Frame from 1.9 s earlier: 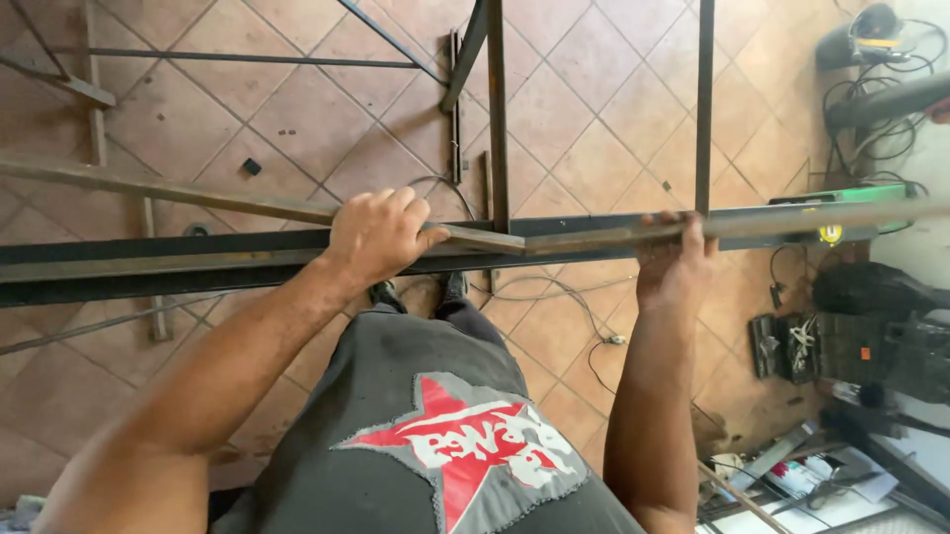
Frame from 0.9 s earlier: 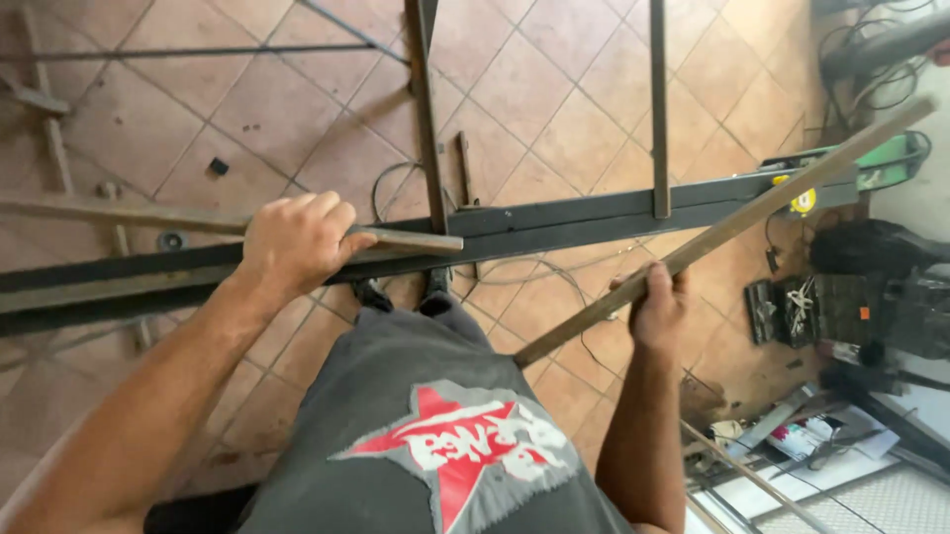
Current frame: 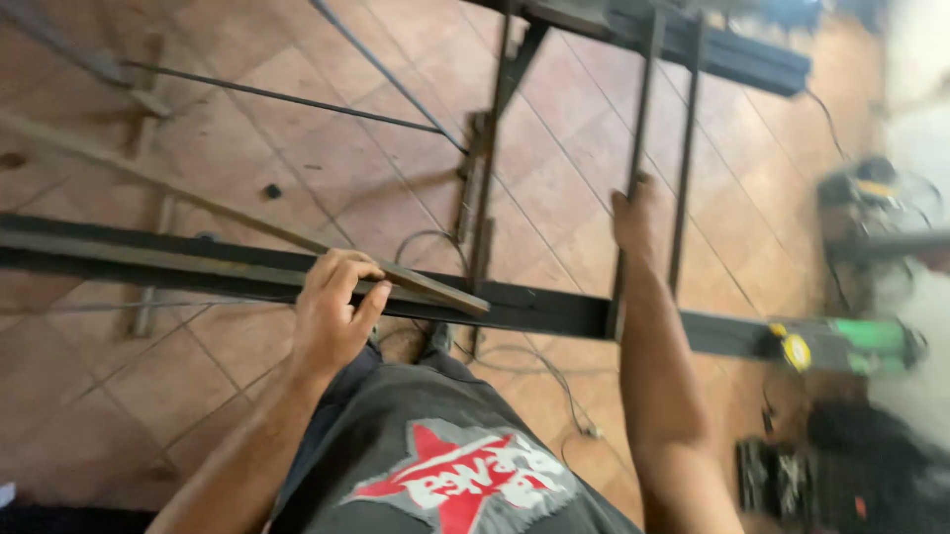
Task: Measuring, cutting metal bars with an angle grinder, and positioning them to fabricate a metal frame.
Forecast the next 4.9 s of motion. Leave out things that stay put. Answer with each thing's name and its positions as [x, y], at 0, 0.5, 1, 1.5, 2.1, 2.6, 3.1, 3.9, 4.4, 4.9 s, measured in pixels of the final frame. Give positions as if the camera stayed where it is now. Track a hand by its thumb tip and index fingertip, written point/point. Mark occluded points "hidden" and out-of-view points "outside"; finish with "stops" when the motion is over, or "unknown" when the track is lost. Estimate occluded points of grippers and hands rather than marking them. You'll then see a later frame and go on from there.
long rusty metal bar: [223, 211] [81, 143] outside outside outside outside outside outside hidden hidden
medium rusty angle bar: [635, 175] [612, 188] stops
left hand: [388, 281]/[381, 276] [66, 127]/[103, 141] outside outside outside outside outside outside outside outside
right hand: [615, 192]/[637, 172] [333, 267]/[349, 223] [276, 342]/[273, 311] outside outside outside outside outside outside outside

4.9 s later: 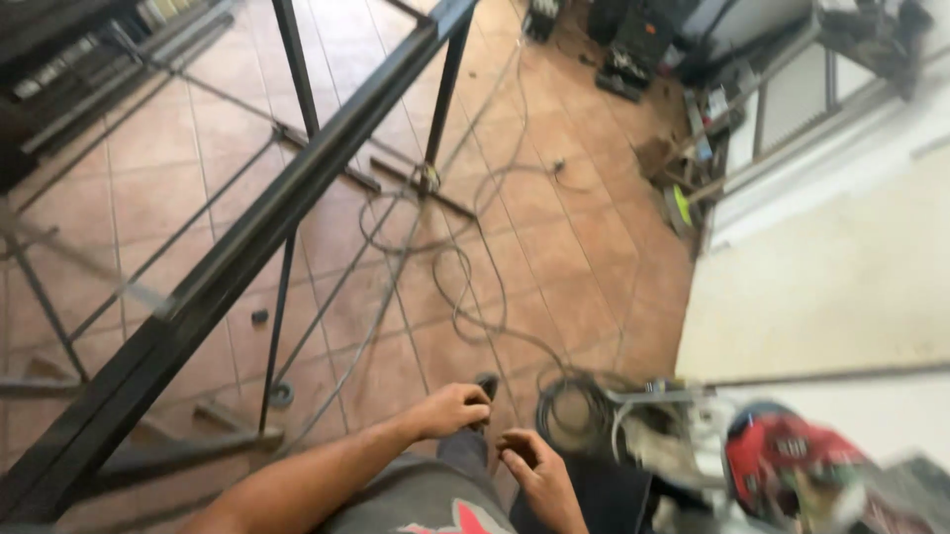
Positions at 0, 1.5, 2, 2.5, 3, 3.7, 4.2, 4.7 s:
left hand: [484, 413]/[489, 415] outside outside outside outside outside outside outside
right hand: [503, 452]/[499, 441] outside outside outside outside outside stops

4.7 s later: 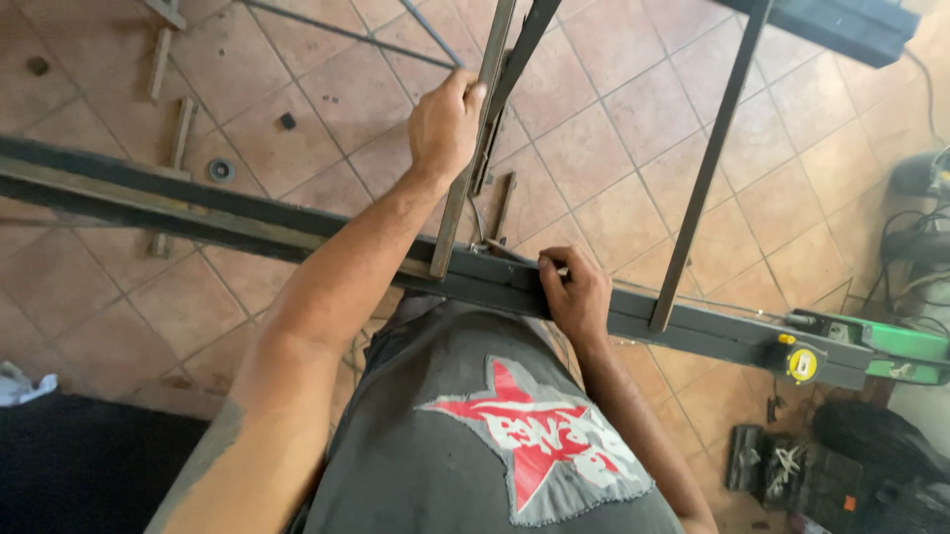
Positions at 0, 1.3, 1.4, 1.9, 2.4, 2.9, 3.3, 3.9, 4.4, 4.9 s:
medium rusty angle bar: [479, 119] [497, 62] [499, 61] [493, 77] [694, 137] [877, 206] [815, 214] [785, 212] [819, 251] [675, 326]
medium rusty angle bar: [711, 160] [711, 160] [711, 160] [711, 160] [711, 160] [725, 156] [689, 153] [666, 170] [687, 177] [687, 177]
left hand: [482, 87]/[482, 88] [494, 99]/[477, 86] [494, 100]/[476, 87] [496, 97]/[483, 91] [648, 140]/[637, 139] [741, 196]/[706, 156] [699, 182]/[676, 166] [667, 182]/[661, 179] [629, 273]/[624, 252] [356, 370]/[366, 365]
right hand: [546, 261]/[544, 259] [542, 256]/[544, 252] [541, 257]/[543, 253] [539, 256]/[543, 252] [588, 276]/[599, 242] [733, 275]/[733, 240] [711, 255]/[690, 244] [692, 247]/[685, 234] [721, 309]/[731, 280] [376, 399]/[367, 392]

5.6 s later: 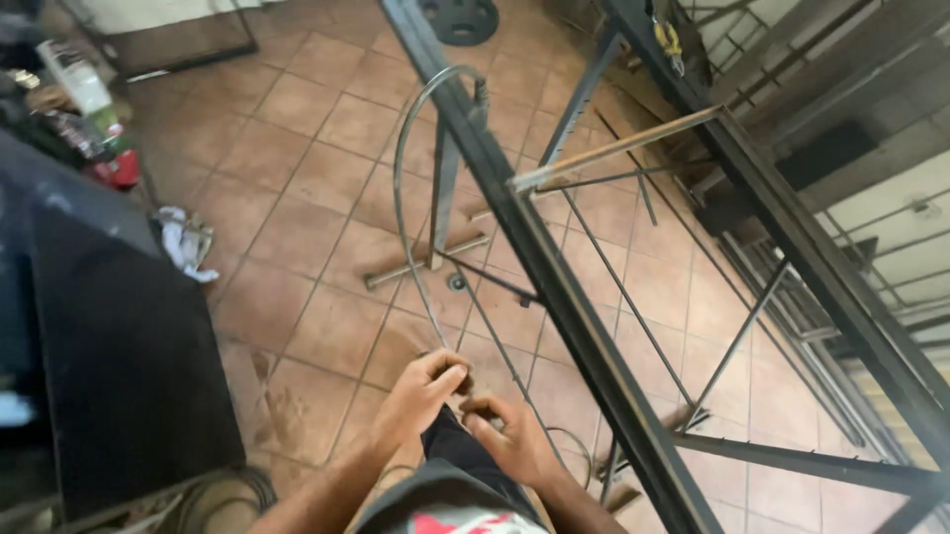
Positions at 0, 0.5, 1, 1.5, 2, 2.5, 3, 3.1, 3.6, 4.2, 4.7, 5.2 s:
short dark angle iron piece: hidden outside outside outside outside outside [286, 94] [276, 151] [178, 459] outside outside outside
left hand: [461, 370]/[469, 377] [375, 182]/[385, 190] [337, 8]/[344, 14] outside outside outside [267, 84]/[278, 98] [258, 140]/[263, 151] [166, 429]/[156, 468] outside outside outside
right hand: [466, 417]/[459, 409] [391, 177]/[384, 173] [388, 31]/[387, 25] outside outside outside [253, 76]/[272, 75] [237, 152]/[261, 161] [172, 456]/[196, 442] outside outside outside

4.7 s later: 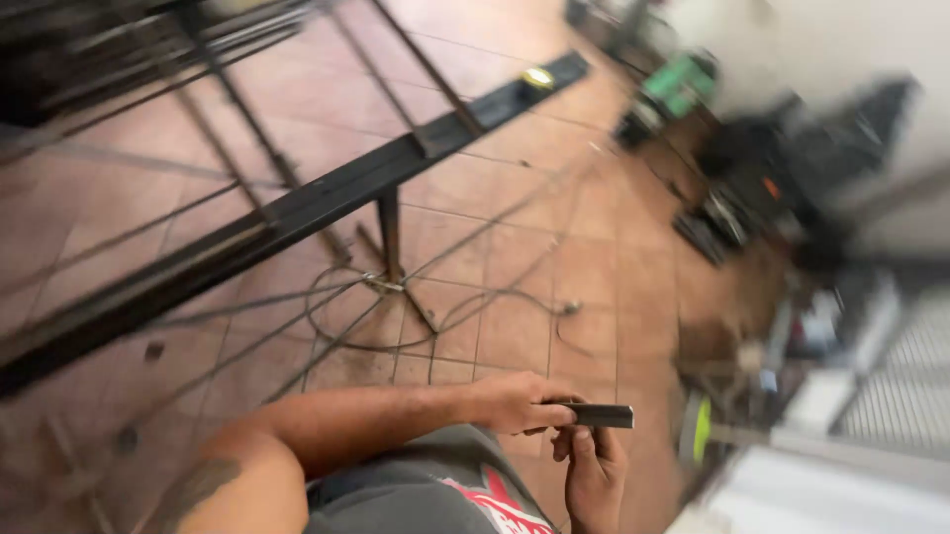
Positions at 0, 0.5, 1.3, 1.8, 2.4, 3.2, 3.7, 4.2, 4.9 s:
short dark angle iron piece: [582, 415] [580, 294] [443, 205] [304, 181] [135, 152] [366, 58] [566, 171] [666, 126] outside
long pointed metal scriber: hidden hidden hidden hidden [45, 44] [351, 134] [574, 199] [669, 188] outside
left hand: [566, 417]/[593, 421] [565, 307]/[563, 305] [452, 220]/[457, 216] [177, 100]/[160, 83] [31, 66]/[34, 66] [377, 154]/[375, 148] [551, 223]/[551, 219] [643, 184]/[653, 176] outside
right hand: [584, 425]/[573, 404] [579, 305]/[559, 287] [455, 255]/[447, 255] [304, 190]/[293, 204] [229, 216]/[218, 220] [393, 146]/[362, 160] [559, 226]/[558, 227] [654, 183]/[634, 190] outside

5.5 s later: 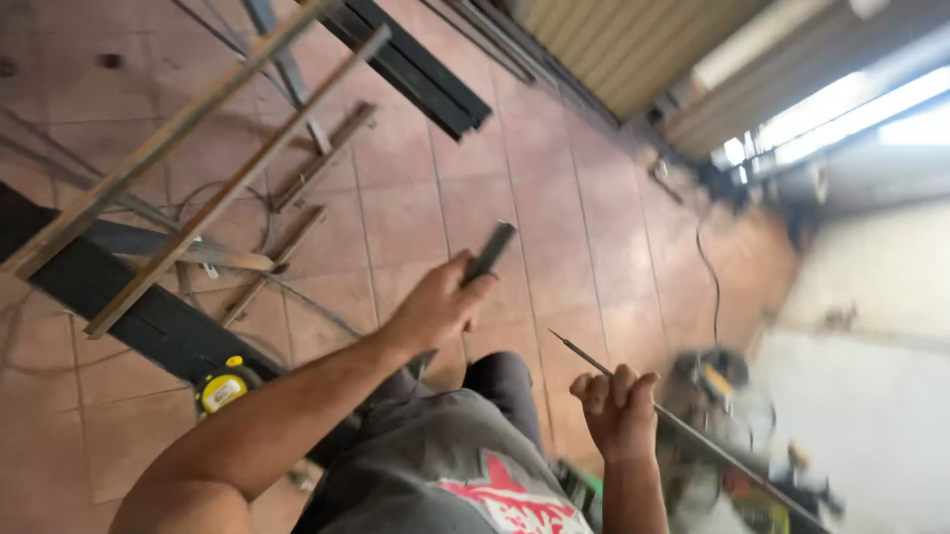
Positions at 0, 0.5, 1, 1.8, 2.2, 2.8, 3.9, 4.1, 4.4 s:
short dark angle iron piece: [468, 285] [398, 126] [344, 103] [431, 85] [413, 59] [409, 57] [407, 54] stops
long pointed metal scriber: [675, 423] [724, 167] outside outside outside outside outside stops
left hand: [496, 282]/[490, 287] [415, 97]/[403, 114] [353, 101]/[343, 110] [440, 77]/[411, 85] [423, 52]/[409, 55] [421, 59]/[407, 51] stops
right hand: [656, 375]/[624, 405] [700, 145]/[649, 167] outside/[610, 19] outside outside outside outside stops

